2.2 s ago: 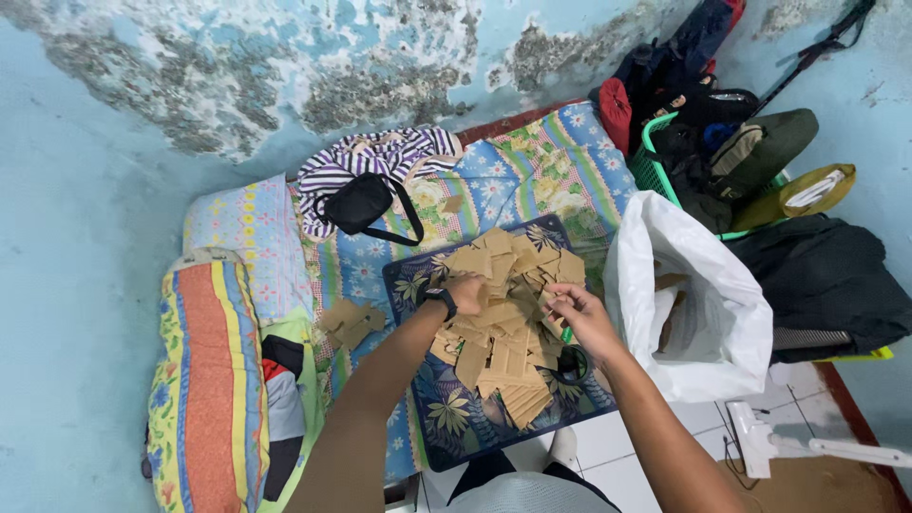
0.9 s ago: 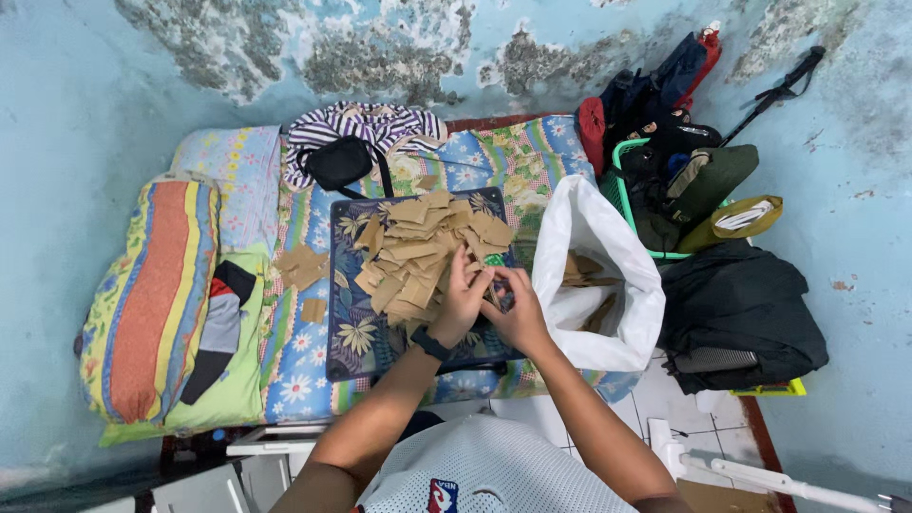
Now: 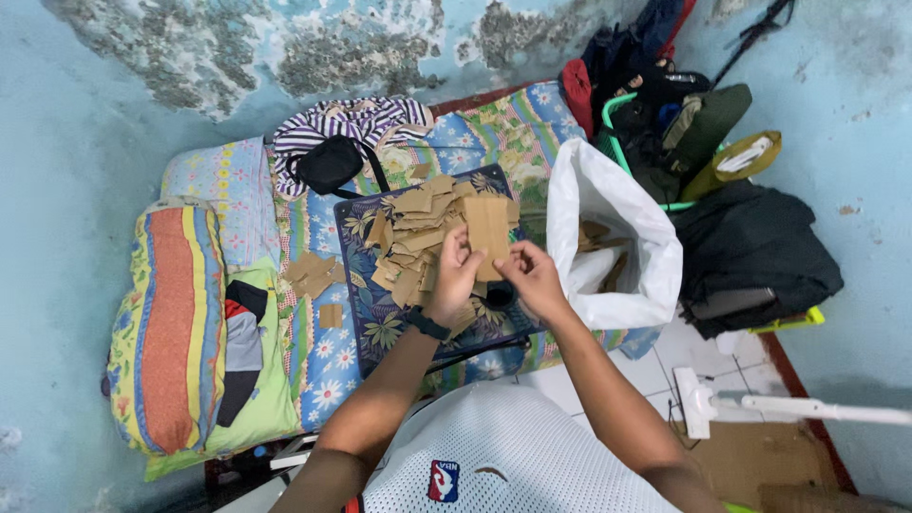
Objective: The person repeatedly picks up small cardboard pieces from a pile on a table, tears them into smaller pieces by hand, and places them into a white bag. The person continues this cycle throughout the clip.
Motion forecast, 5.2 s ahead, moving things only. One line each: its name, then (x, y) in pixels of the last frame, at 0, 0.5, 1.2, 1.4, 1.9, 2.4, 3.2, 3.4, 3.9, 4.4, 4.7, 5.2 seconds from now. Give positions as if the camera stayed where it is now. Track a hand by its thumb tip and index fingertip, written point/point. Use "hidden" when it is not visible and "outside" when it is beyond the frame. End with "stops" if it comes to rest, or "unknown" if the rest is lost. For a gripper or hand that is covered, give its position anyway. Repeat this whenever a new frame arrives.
rectangular cardboard piece: (486, 234) (476, 219) (569, 225) (609, 225) hidden hidden hidden hidden hidden hidden hidden hidden
triangular cardboard piece: hidden hidden hidden hidden (394, 235) (371, 237) (363, 217) (387, 206) (469, 193) (483, 209) (489, 203) (483, 222)
left hand: (482, 248)/(473, 223) (474, 231)/(479, 223) (527, 253)/(526, 244) (546, 263)/(544, 256) (508, 289)/(510, 291) (377, 255)/(367, 260) (373, 244)/(369, 234) (382, 231)/(385, 229) (456, 230)/(449, 212) (468, 221)/(475, 211) (478, 224)/(459, 200) (479, 228)/(484, 228)
right hand: (497, 264)/(501, 260) (481, 264)/(496, 239) (569, 263)/(567, 256) (599, 279)/(601, 270) (538, 264)/(534, 253) (446, 231)/(440, 223) (444, 239)/(442, 235) (445, 237)/(447, 226) (488, 219)/(488, 207) (493, 231)/(495, 213) (500, 228)/(507, 220) (495, 244)/(516, 214)

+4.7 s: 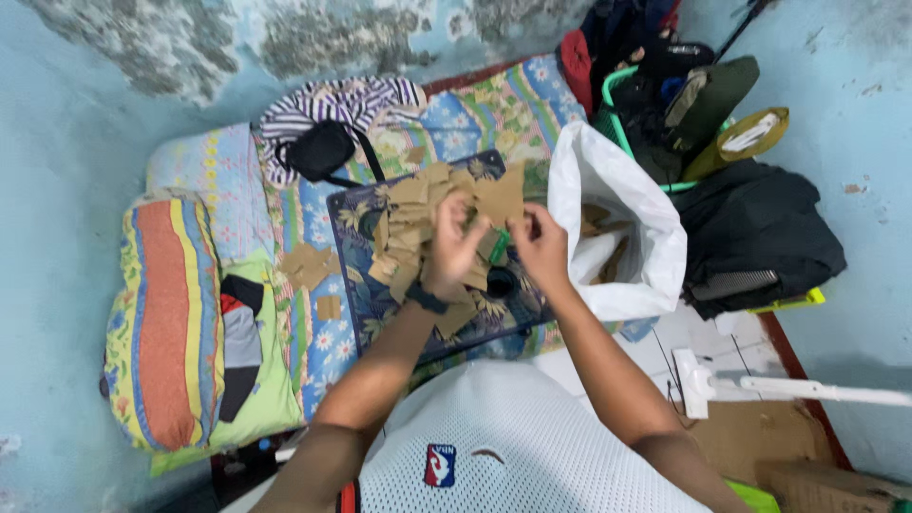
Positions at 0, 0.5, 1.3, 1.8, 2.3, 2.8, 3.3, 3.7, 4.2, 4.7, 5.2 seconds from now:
triangular cardboard piece: (500, 197) (494, 217) (623, 229) hidden hidden hidden hidden hidden hidden hidden hidden
narrow slanted cardboard piece: hidden hidden hidden hidden (389, 236) (390, 237) (377, 228) (391, 219) (462, 213) (477, 197) (476, 183)
left hand: (486, 217)/(466, 191) (487, 220)/(492, 219) (562, 234)/(558, 222) (512, 252)/(511, 250) (396, 256)/(387, 253) (401, 262)/(389, 250) (371, 240)/(371, 237) (375, 242)/(379, 234) (452, 219)/(453, 213) (475, 216)/(478, 205) (483, 205)/(483, 192)
right hand: (511, 221)/(518, 212) (506, 239)/(528, 206) (614, 256)/(606, 253) (539, 222)/(531, 210) (448, 206)/(440, 200) (440, 215)/(435, 213) (437, 213)/(431, 211) (424, 223)/(428, 210) (482, 222)/(465, 191) (478, 229)/(480, 213) (487, 225)/(493, 204)

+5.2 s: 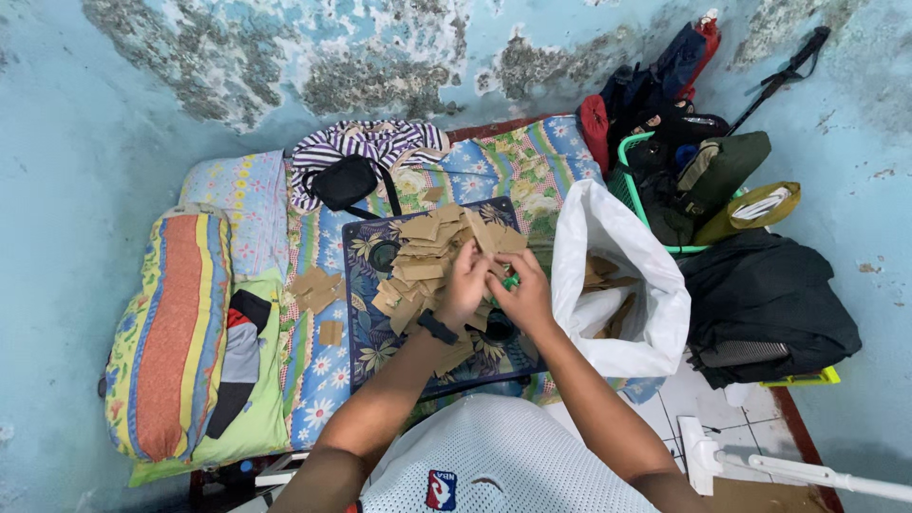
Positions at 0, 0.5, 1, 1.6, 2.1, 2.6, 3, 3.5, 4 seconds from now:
narrow slanted cardboard piece: (482, 235) (506, 246) (623, 275) hidden hidden hidden hidden hidden hidden
square cardboard piece: hidden hidden hidden hidden hidden hidden (441, 246) (446, 230) (493, 229)
left hand: (487, 255)/(489, 243) (502, 260)/(509, 248) (573, 304)/(563, 262) (477, 312)/(472, 307) (440, 246)/(423, 226) (444, 248)/(422, 227) (424, 247)/(420, 242) (423, 233)/(432, 227) (495, 258)/(489, 240)
right hand: (489, 277)/(497, 257) (517, 271)/(513, 280) (615, 302)/(614, 293) (564, 286)/(567, 268) (474, 235)/(470, 222) (481, 252)/(479, 240) (485, 259)/(481, 248) (488, 259)/(490, 240) (512, 260)/(502, 238)

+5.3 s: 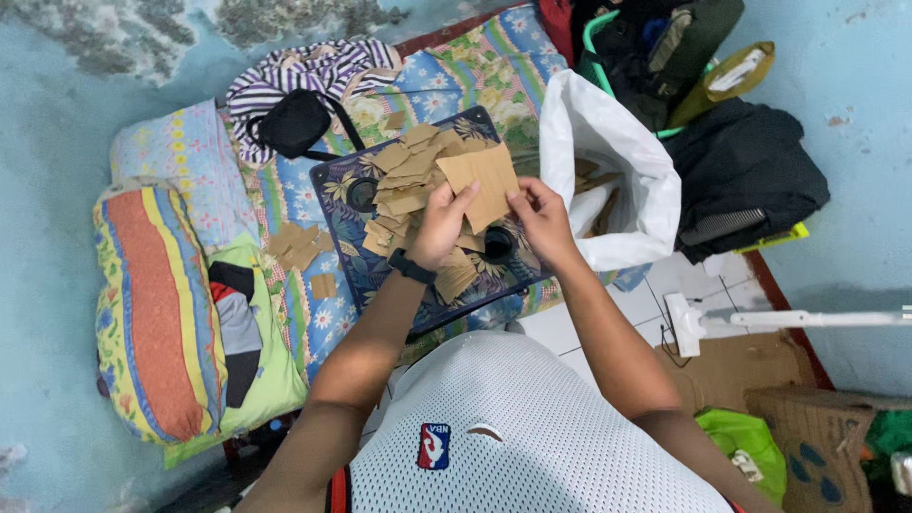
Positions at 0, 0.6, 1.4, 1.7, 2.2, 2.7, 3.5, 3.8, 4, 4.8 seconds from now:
square cardboard piece: (480, 185) (527, 184) (563, 186) (593, 185) hidden hidden hidden hidden hidden hidden
large pointed cardboard piece: hidden hidden hidden hidden hidden hidden (441, 212) (429, 207) (425, 199) (449, 162)
left hand: (470, 186)/(479, 176) (499, 190)/(497, 175) (548, 182)/(548, 179) (543, 183)/(534, 174) (464, 216)/(463, 210) (399, 229)/(391, 220) (414, 210)/(417, 202) (403, 202)/(402, 191) (405, 196)/(406, 185) (452, 179)/(453, 167)
right hand: (507, 190)/(502, 185) (561, 189)/(527, 189) (574, 202)/(578, 184) (596, 207)/(608, 200) (546, 200)/(548, 184) (500, 190)/(489, 171) (495, 215)/(488, 201) (492, 215)/(484, 201) (479, 211)/(484, 183) (474, 203)/(493, 164)

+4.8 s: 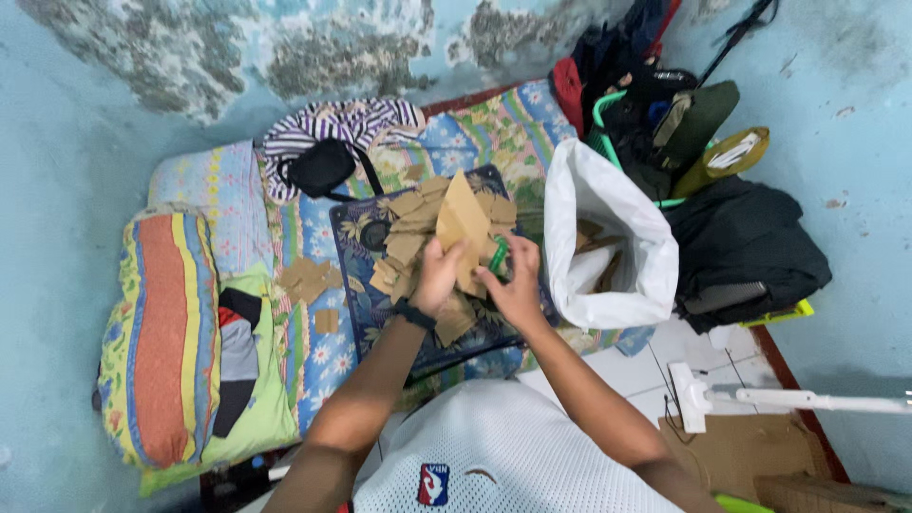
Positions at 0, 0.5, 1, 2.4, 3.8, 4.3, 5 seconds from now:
large pointed cardboard piece: (463, 228) (497, 237) (461, 244) (516, 230) hidden hidden hidden
small angular cardboard piece: hidden hidden hidden hidden (431, 252) (440, 256) (461, 246)
left hand: (464, 244)/(467, 232) (481, 265)/(455, 236) (460, 251)/(467, 250) (503, 243)/(507, 231) (400, 282)/(399, 283) (394, 288)/(393, 287) (433, 272)/(433, 269)
right hand: (482, 270)/(504, 236) (513, 254)/(511, 253) (497, 267)/(520, 232) (515, 263)/(517, 251) (441, 262)/(447, 239) (456, 257)/(460, 251) (485, 251)/(487, 243)

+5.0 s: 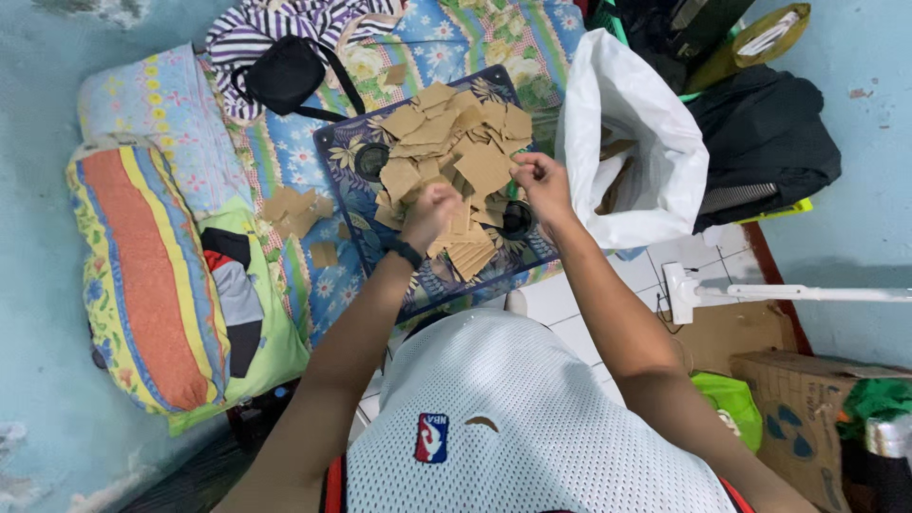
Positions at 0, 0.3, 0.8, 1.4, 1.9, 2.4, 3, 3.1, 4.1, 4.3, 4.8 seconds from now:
small angular cardboard piece: (484, 168) (496, 164) (492, 142) (502, 134) (506, 150) (507, 133) (603, 176) (617, 171) hidden hidden hidden
left hand: (450, 198)/(447, 193) (477, 182)/(466, 165) (476, 142)/(482, 124) (510, 148)/(489, 114) (488, 154)/(497, 137) (511, 146)/(503, 124) (563, 162)/(554, 151) (566, 166)/(557, 156) (394, 192)/(380, 175) (398, 187)/(384, 167) (410, 187)/(391, 166)
right hand: (513, 172)/(514, 162) (524, 172)/(522, 163) (514, 177)/(525, 153) (522, 152)/(527, 146) (526, 156)/(530, 143) (513, 191)/(518, 159) (613, 192)/(606, 201) (621, 192)/(616, 195) (474, 141)/(466, 134) (472, 142)/(465, 138) (449, 150)/(443, 149)

